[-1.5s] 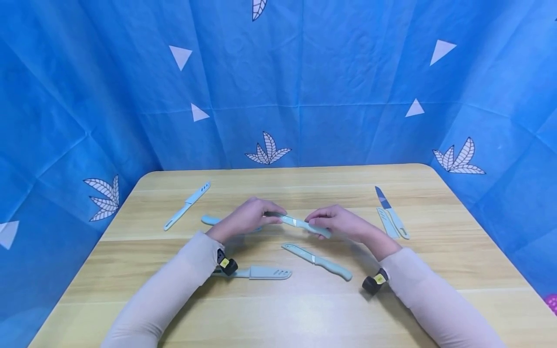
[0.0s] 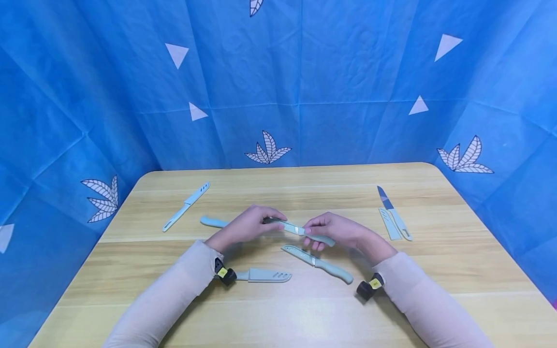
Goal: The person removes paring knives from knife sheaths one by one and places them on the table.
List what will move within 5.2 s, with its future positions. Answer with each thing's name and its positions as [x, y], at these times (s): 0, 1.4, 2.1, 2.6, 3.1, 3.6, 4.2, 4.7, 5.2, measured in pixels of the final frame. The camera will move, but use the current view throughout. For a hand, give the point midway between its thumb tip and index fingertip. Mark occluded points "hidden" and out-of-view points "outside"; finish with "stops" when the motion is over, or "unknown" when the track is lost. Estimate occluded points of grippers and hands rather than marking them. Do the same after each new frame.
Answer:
left hand: [282, 224] [275, 217] stops

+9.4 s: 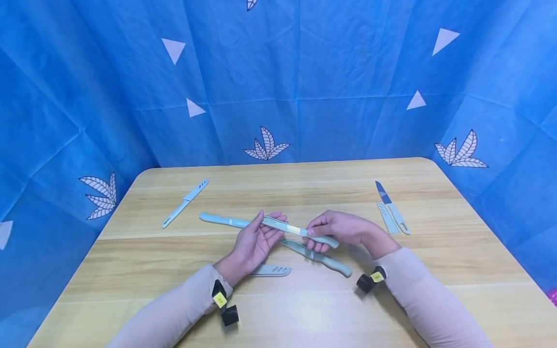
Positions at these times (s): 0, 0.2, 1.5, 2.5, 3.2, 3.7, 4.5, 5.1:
green-handled paring knife: [307, 233] [307, 233] [310, 232] [318, 232] [322, 227] [326, 222] [330, 219] [333, 216]
green knife sheath: [274, 223] [274, 223] [272, 221] [271, 218] [269, 216] [271, 213] [273, 212] [277, 210]
left hand: [266, 213] [265, 212] [263, 211] [261, 209] [258, 205] [261, 203] [264, 201] [269, 198]
right hand: [303, 238] [304, 238] [307, 238] [315, 238] [320, 232] [324, 227] [329, 224] [330, 220]

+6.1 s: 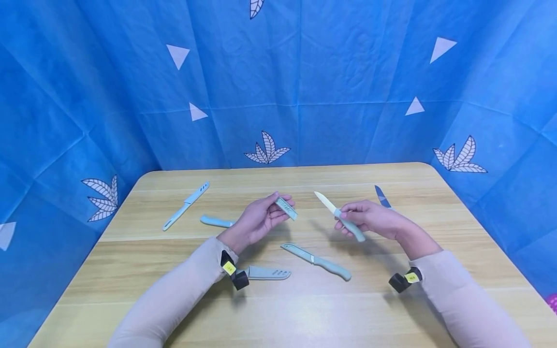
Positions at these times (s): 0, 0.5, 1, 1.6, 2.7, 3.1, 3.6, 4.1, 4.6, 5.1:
green-handled paring knife: [339, 215] [344, 211] [348, 208] [353, 206] [361, 202] [364, 203] [367, 202] [370, 204] [372, 204] [374, 207]
green knife sheath: [285, 207] [292, 202] [298, 200] [307, 199] [322, 201] [328, 202] [335, 202] [340, 204] [347, 206] [356, 211]
left hand: [279, 195] [285, 190] [292, 188] [303, 188] [321, 190] [327, 191] [335, 192] [340, 194] [346, 197] [354, 202]
right hand: [337, 219] [341, 214] [344, 212] [350, 209] [358, 204] [362, 204] [365, 204] [368, 206] stops

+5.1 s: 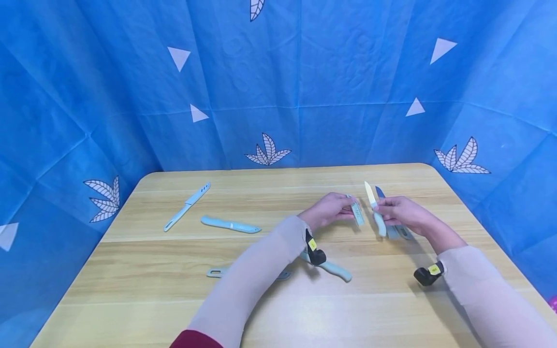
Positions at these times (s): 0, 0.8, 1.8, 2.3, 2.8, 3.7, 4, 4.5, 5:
green knife sheath: [357, 213] [360, 219] [364, 223] stops
left hand: [354, 203] [357, 211] [359, 212] [362, 213] [362, 215] [360, 212] [359, 208] [357, 204] [353, 201]

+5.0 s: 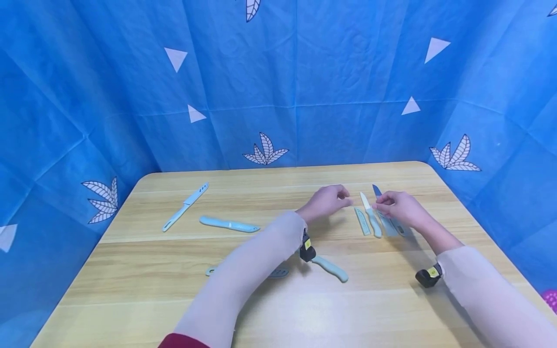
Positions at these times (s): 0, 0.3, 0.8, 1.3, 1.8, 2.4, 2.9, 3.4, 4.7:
left hand: [349, 199] [344, 199] [334, 203] [322, 214] [313, 228] [307, 236] [305, 244] [303, 251] [301, 255]
right hand: [373, 205] [373, 202] [365, 204] [357, 214] [347, 226] [335, 243] [328, 254] [325, 263] [328, 264]

